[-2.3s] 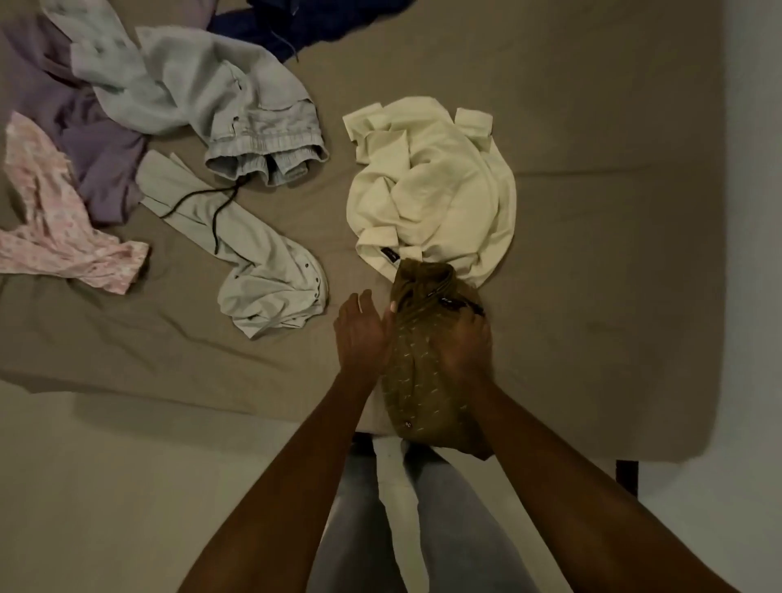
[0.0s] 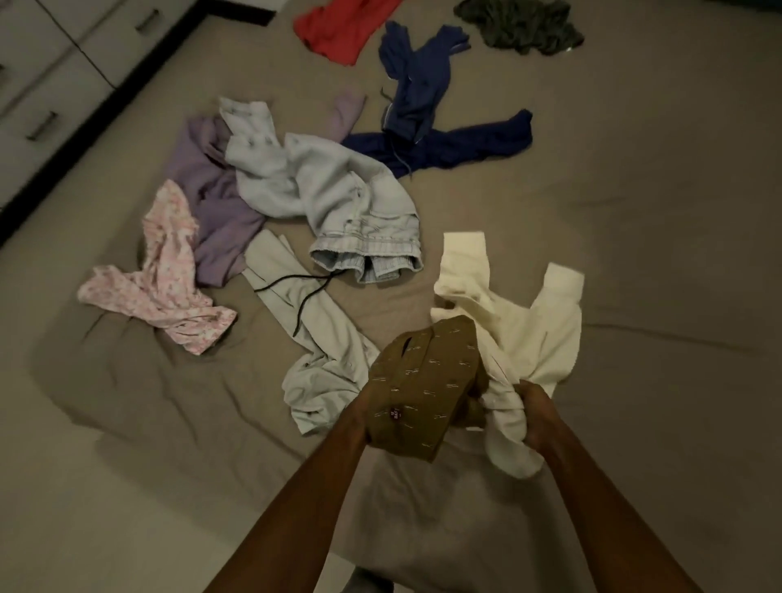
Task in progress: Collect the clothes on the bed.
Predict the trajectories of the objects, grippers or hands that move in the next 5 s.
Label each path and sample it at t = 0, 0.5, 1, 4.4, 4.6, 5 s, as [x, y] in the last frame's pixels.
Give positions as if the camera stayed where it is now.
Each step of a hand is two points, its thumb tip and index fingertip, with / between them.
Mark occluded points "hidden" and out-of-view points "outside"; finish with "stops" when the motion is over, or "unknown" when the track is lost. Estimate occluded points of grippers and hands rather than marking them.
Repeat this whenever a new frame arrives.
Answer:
olive brown patterned shorts: hidden hidden [174, 358] [165, 12] [204, 1] outside
cream button shirt: [513, 348] [423, 380] [194, 460] hidden hidden hidden

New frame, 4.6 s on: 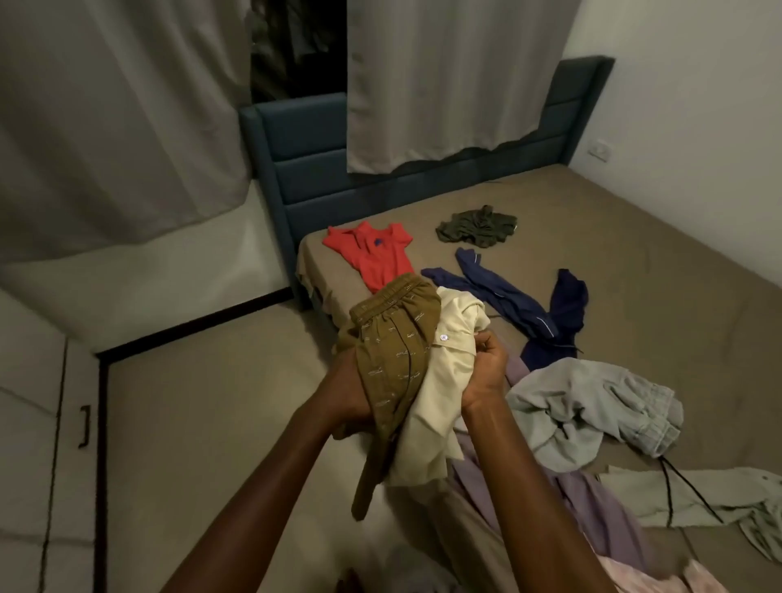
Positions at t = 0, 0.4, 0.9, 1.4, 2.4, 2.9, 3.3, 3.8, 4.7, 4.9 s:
olive brown patterned shorts: [391, 355] [413, 297] [435, 268] [420, 304] stops
cream button shirt: hidden hidden [461, 306] [465, 323] [466, 312] stops
pink floral garment: [654, 578] [654, 578] [654, 578] [654, 578] [654, 578] [654, 578] outside [630, 562] [627, 450] [606, 442]
purple garment: [593, 514] [593, 514] [593, 514] [593, 514] [593, 514] [593, 514] [593, 514] [593, 514] [593, 514] [512, 470]
left hand: [371, 401]/[356, 348] [393, 303]/[393, 275] [429, 244]/[431, 239] [436, 255]/[433, 258] [591, 374]/[601, 378] [649, 484]/[649, 489] [636, 517]/[636, 521] [672, 511]/[658, 520] [670, 411]/[668, 434] [644, 400]/[647, 420]

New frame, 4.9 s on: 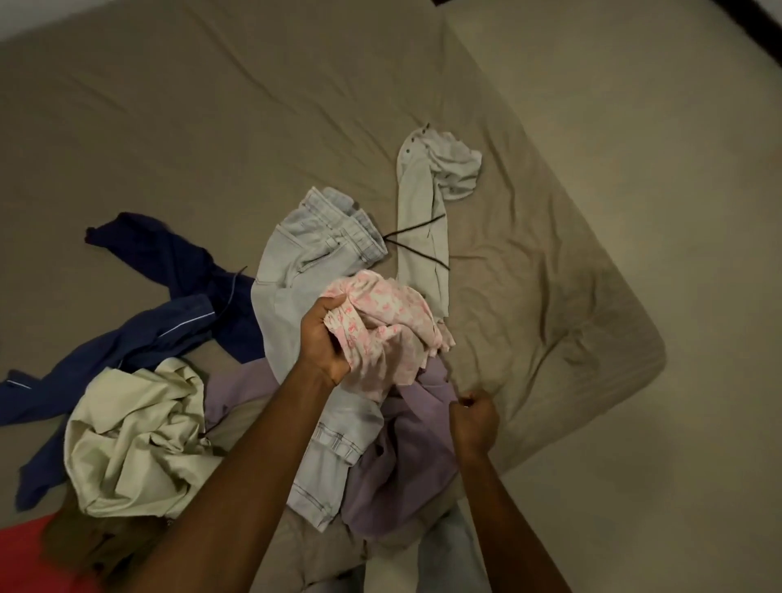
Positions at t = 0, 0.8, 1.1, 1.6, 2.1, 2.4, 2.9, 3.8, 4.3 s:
pink floral garment: [382, 330] [350, 321] [243, 303] [4, 368] [60, 425] [72, 429] stops
purple garment: [403, 452] [396, 442] [339, 415] [158, 421] [107, 442] [149, 441] [130, 458] stops
light grey buttoned top: [428, 208] [428, 208] [428, 208] [428, 208] [428, 208] [428, 208] [428, 208] [427, 218] [394, 273]
left hand: [348, 297]/[370, 291] [259, 313]/[299, 287] outside/[9, 311] outside outside outside [133, 374]/[140, 377] [395, 236]/[386, 229] [398, 256]/[392, 254]
right hand: [448, 407]/[457, 404] [397, 403]/[399, 374] [314, 415]/[320, 372] outside outside outside/[15, 469] [192, 413]/[190, 393] [414, 226]/[440, 217] [393, 307]/[389, 281]

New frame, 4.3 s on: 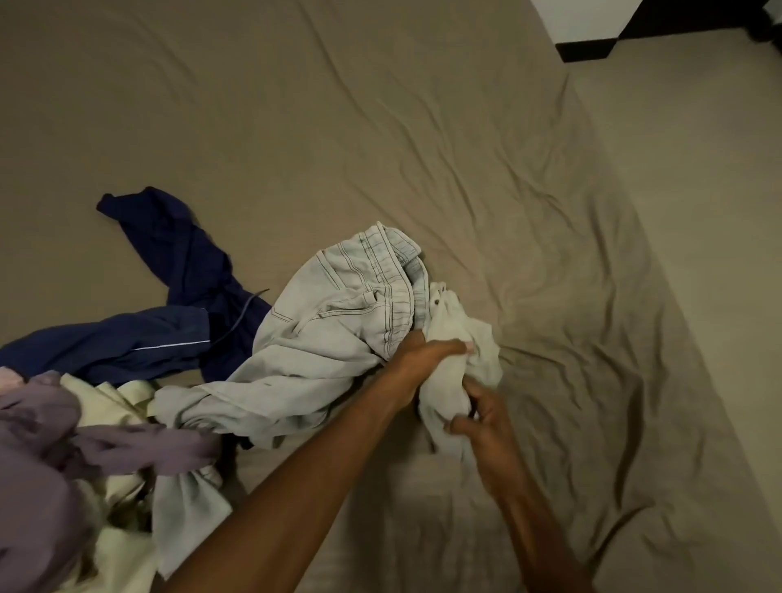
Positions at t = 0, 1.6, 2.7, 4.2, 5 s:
light grey buttoned top: [455, 367] outside outside hidden hidden
light blue denim pants: [324, 336] [1, 367] outside outside outside
blue pants with white piping: [110, 342] [110, 342] [110, 342] outside outside
left hand: [470, 352]/[458, 342] outside outside outside outside
right hand: [445, 422]/[444, 376] outside [20, 501]/[62, 450] outside outside

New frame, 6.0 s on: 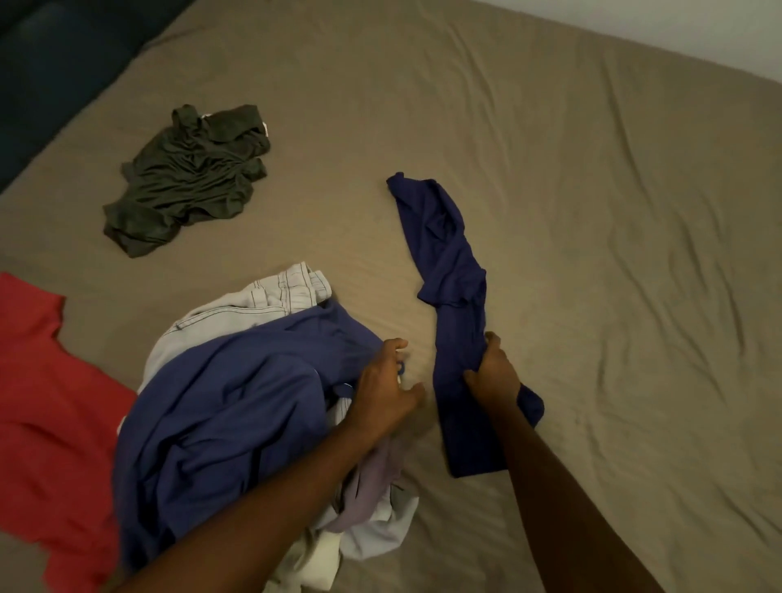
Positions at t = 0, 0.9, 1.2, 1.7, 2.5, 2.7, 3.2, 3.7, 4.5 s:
dark navy garment: [462, 324] [260, 386] [264, 375] stops
red polo shirt: [49, 428] [49, 428] [49, 428] [49, 428] outside outside [118, 381] [227, 402] [200, 398]
left hand: [422, 387]/[406, 346] [201, 339]/[211, 318] [75, 422]/[78, 408] outside outside unknown
right hand: [465, 374]/[486, 344] outside/[256, 525] [223, 501]/[198, 496] outside/[47, 393] outside outside outside/[79, 341] [191, 381]/[218, 353] [144, 221]/[157, 211]

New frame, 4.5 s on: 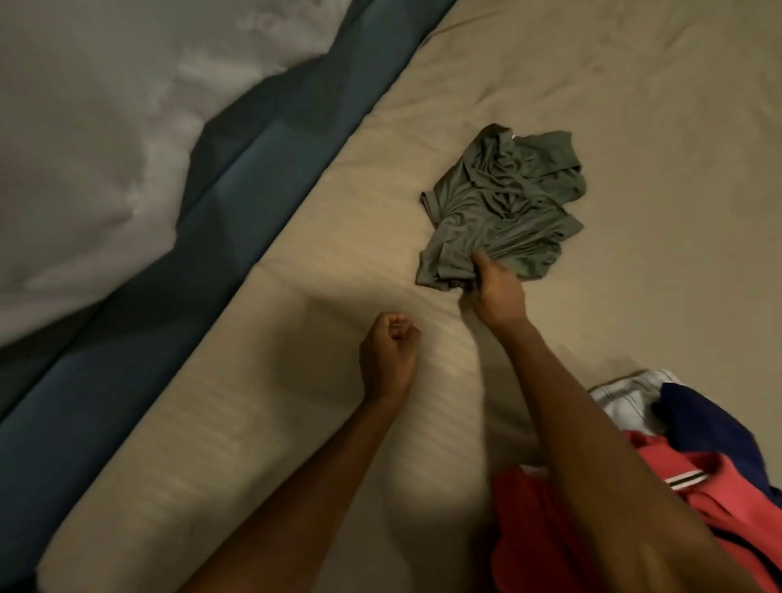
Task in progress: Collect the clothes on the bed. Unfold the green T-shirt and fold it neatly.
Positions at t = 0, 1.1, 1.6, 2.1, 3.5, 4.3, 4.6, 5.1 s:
dark green T-shirt: [501, 208] hidden outside outside outside hidden hidden hidden

